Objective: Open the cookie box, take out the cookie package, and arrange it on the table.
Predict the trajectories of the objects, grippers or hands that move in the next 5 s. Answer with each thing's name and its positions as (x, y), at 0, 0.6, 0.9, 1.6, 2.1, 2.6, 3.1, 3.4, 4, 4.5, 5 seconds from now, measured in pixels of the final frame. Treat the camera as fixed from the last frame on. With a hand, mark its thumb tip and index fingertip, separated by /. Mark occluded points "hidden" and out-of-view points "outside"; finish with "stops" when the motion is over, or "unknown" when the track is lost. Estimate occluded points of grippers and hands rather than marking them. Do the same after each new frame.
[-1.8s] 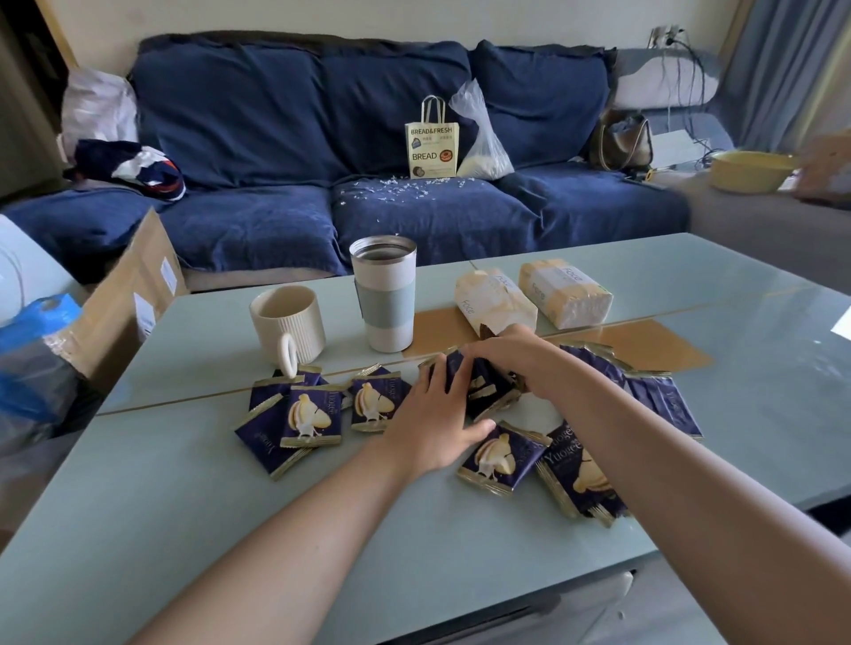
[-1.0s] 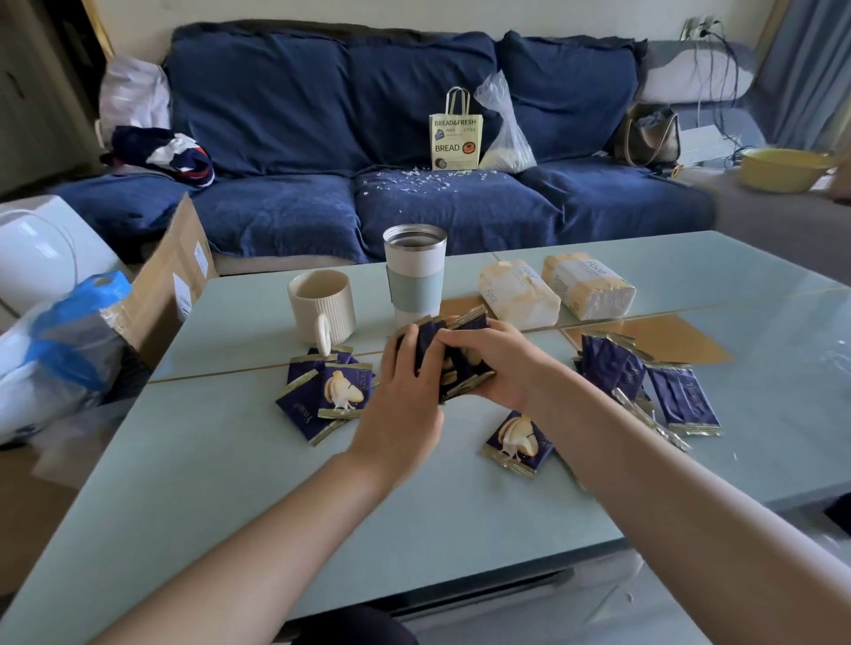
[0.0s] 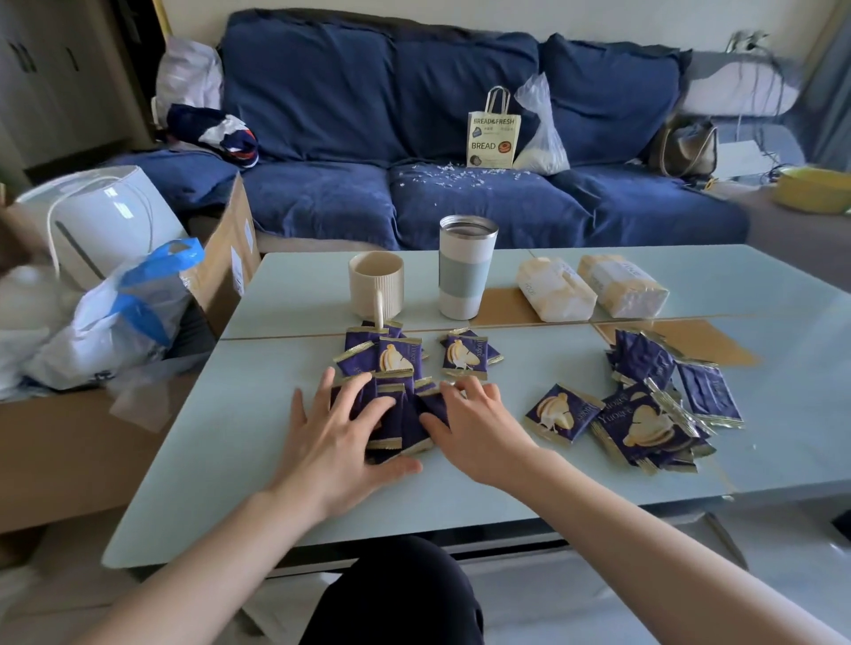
stack of purple cookie packets: (652, 428) (652, 428) (652, 428) (652, 428) (652, 428) (652, 428) (672, 430) (657, 425) (572, 345) (579, 347) (572, 346)
single purple cookie packet: (561, 414) (561, 414) (561, 414) (561, 414) (561, 414) (561, 414) (584, 414) (596, 412) hidden hidden hidden
left hand: (420, 459)/(392, 403) (399, 376)/(385, 347) (371, 342)/(359, 323) (371, 353)/(347, 330) (359, 336)/(330, 335) (413, 395)/(407, 361) (563, 433)/(566, 380) (593, 449)/(592, 388) (557, 375)/(536, 318) (587, 383)/(580, 333) (576, 378)/(538, 339)
right hand: (423, 413)/(442, 389) (426, 365)/(422, 346) (396, 360)/(386, 345) (395, 358)/(400, 345) (406, 355)/(410, 340) (497, 381)/(494, 364) (659, 391)/(674, 401) (631, 412)/(635, 415) (565, 325)/(565, 330) (602, 352)/(602, 337) (596, 347)/(589, 330)

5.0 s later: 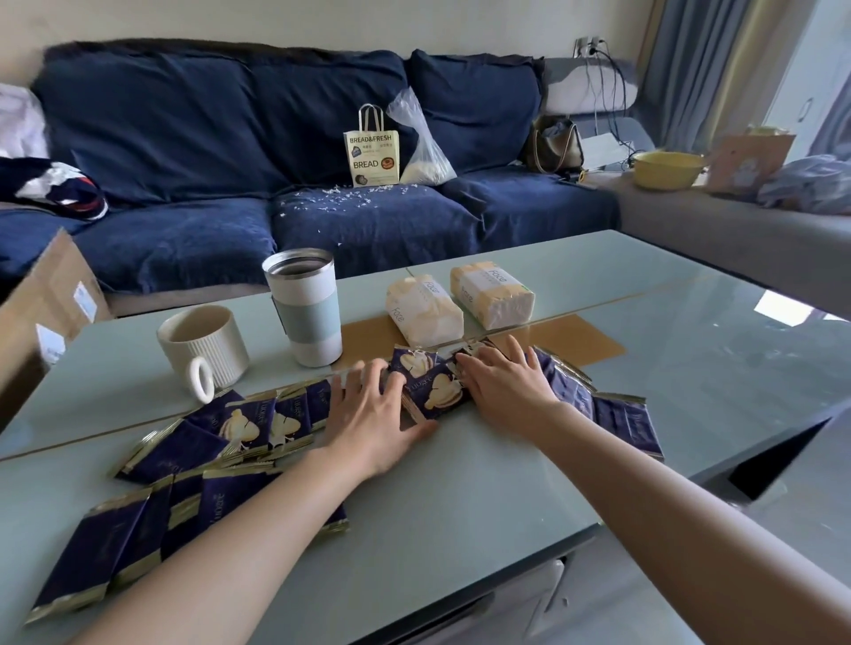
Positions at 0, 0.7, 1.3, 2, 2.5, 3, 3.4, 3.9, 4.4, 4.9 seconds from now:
pile of purple cookie packets: (598, 406) (575, 412) (574, 419) (528, 454) (538, 454) (481, 455) (496, 445) (448, 456) (453, 470) (453, 470)
left hand: (440, 416)/(401, 375) (452, 405)/(442, 354) (503, 464)/(500, 415) (456, 471)/(439, 401) (452, 448)/(456, 409) (446, 487)/(420, 433) (418, 487)/(423, 427) (384, 441)/(378, 409) (378, 381)/(402, 344) (396, 403)/(399, 363)
right hand: (463, 372)/(458, 351) (525, 425)/(523, 379) (540, 433)/(528, 384) (496, 485)/(479, 421) (511, 476)/(497, 422) (494, 455)/(468, 408) (482, 457)/(483, 407) (474, 411)/(473, 386) (431, 383)/(425, 358) (446, 378)/(449, 353)

